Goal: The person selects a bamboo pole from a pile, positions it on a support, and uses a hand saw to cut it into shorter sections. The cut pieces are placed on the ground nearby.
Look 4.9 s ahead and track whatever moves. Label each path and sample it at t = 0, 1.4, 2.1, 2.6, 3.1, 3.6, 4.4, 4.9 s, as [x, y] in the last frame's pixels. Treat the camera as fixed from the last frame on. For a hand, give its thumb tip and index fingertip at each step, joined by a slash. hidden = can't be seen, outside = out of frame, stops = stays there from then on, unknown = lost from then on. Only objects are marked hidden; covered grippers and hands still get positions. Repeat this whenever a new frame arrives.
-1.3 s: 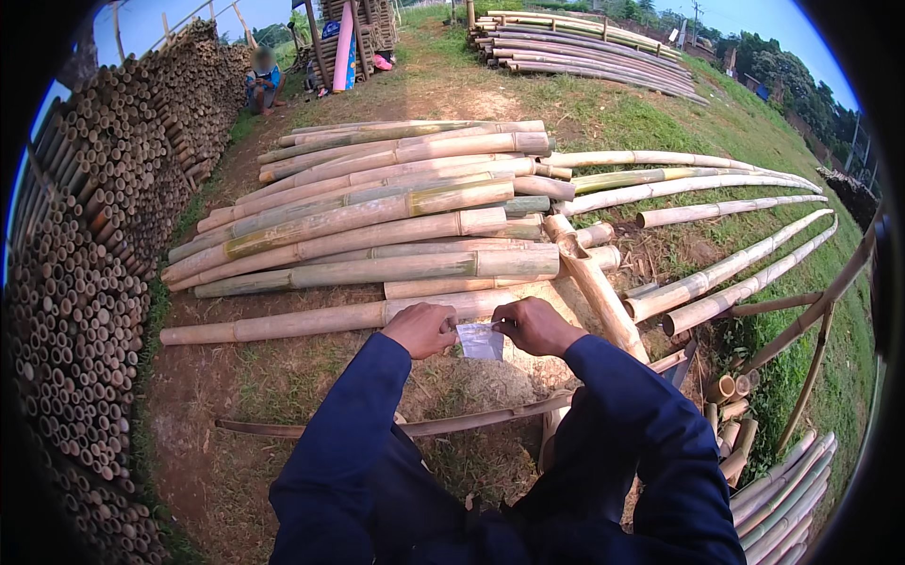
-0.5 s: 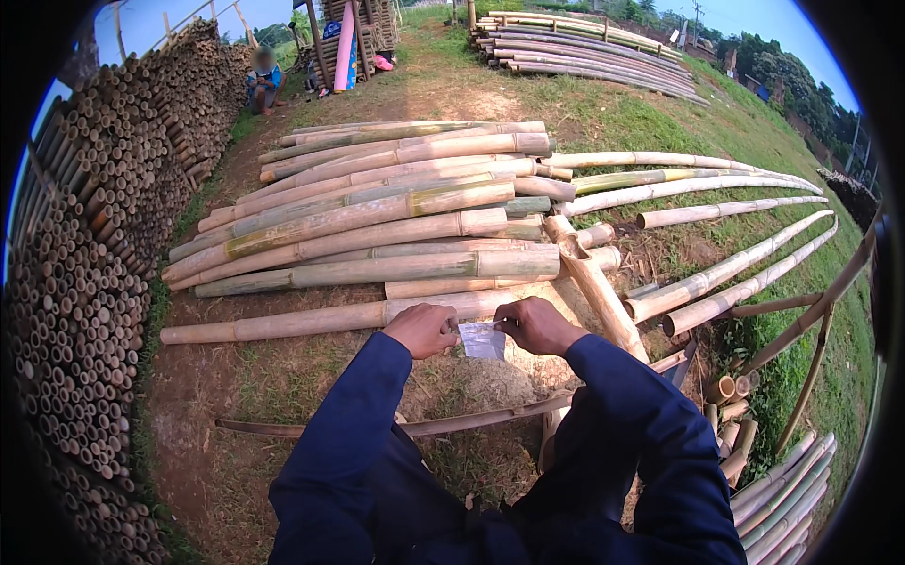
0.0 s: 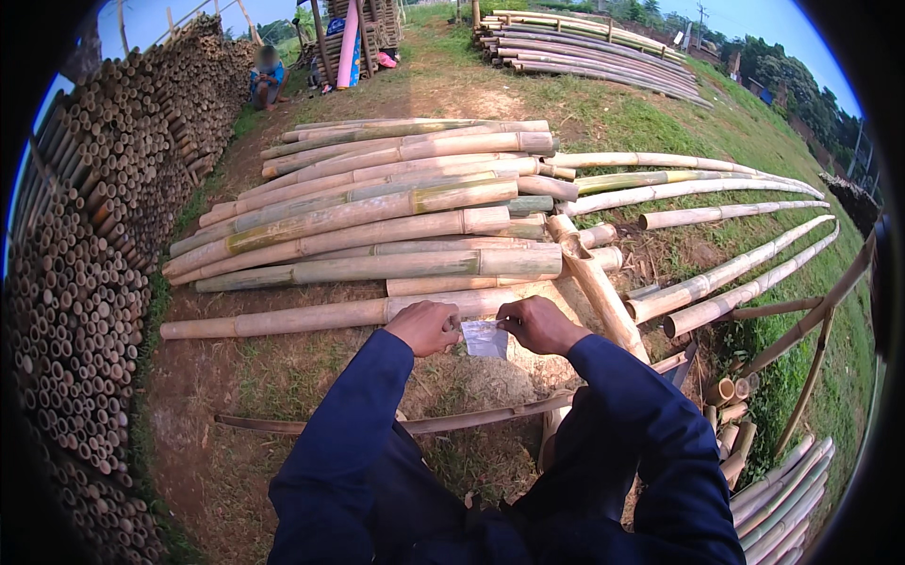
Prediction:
small white paper slip: [485, 338] [485, 338] [486, 339] [485, 339] [633, 308] [673, 510] [605, 539] [605, 539]
left hand: [457, 339]/[451, 325] [459, 336]/[452, 324] [459, 334]/[454, 327] [458, 335]/[452, 327] [422, 325]/[421, 312] [429, 328]/[432, 318] [434, 339]/[439, 324] [438, 340]/[441, 323]
right hand: [502, 327]/[502, 323] [503, 327]/[503, 323] [504, 327]/[503, 323] [503, 328]/[503, 324] [649, 298]/[653, 295] [683, 516]/[685, 515] [622, 457]/[613, 460] [615, 282]/[601, 264]

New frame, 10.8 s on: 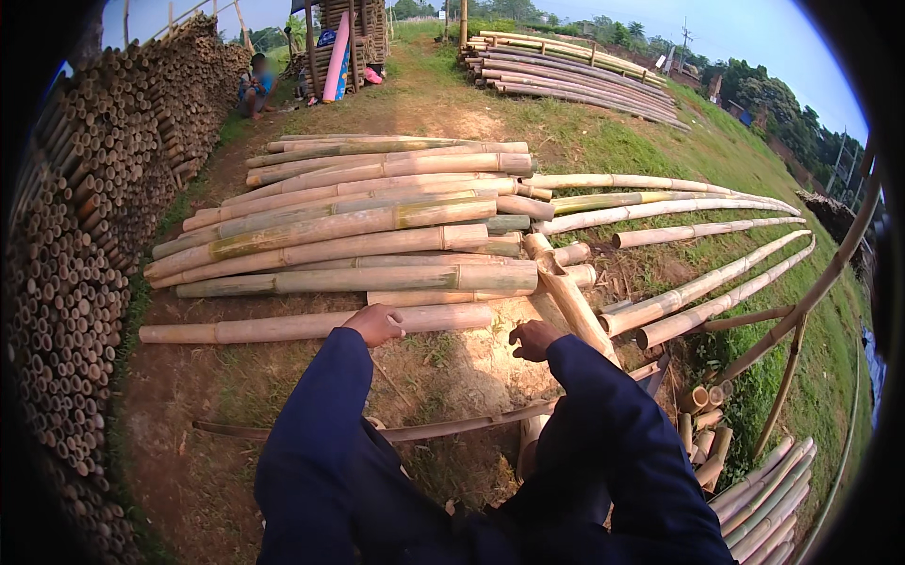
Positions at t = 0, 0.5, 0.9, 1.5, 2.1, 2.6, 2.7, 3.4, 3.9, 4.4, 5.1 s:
left hand: [404, 336]/[397, 321] [406, 336]/[399, 321] [405, 336]/[397, 323] [405, 337]/[398, 323] [405, 337]/[399, 325] [405, 338]/[398, 327] [405, 338]/[398, 328] [405, 341]/[398, 329] [403, 343]/[396, 329] [407, 340]/[399, 328] [412, 357]/[408, 344]

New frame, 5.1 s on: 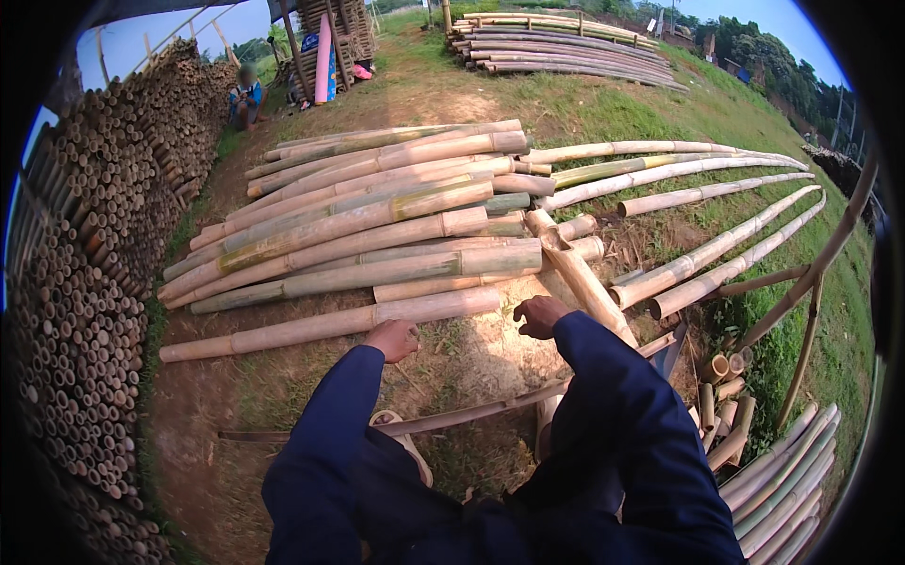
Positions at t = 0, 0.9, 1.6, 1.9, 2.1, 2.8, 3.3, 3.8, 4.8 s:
long thin split bamboo strip: [461, 415] [469, 414] [479, 392] [468, 364] [477, 355] [473, 396] [474, 411] [465, 412] [465, 412]
left hand: [417, 347]/[413, 334] [445, 429]/[438, 419] [419, 413]/[421, 400] [392, 391]/[394, 381] [396, 386]/[399, 377] [425, 415]/[421, 408] [425, 408]/[425, 405] [332, 324]/[326, 313] [364, 358]/[358, 344]
right hand: [522, 332]/[519, 322] [524, 334]/[520, 321] [524, 328]/[524, 322] [512, 354]/[522, 335] [526, 358]/[531, 337] [516, 349]/[518, 336] [512, 347]/[513, 334] [534, 311]/[535, 311] [531, 330]/[534, 322]

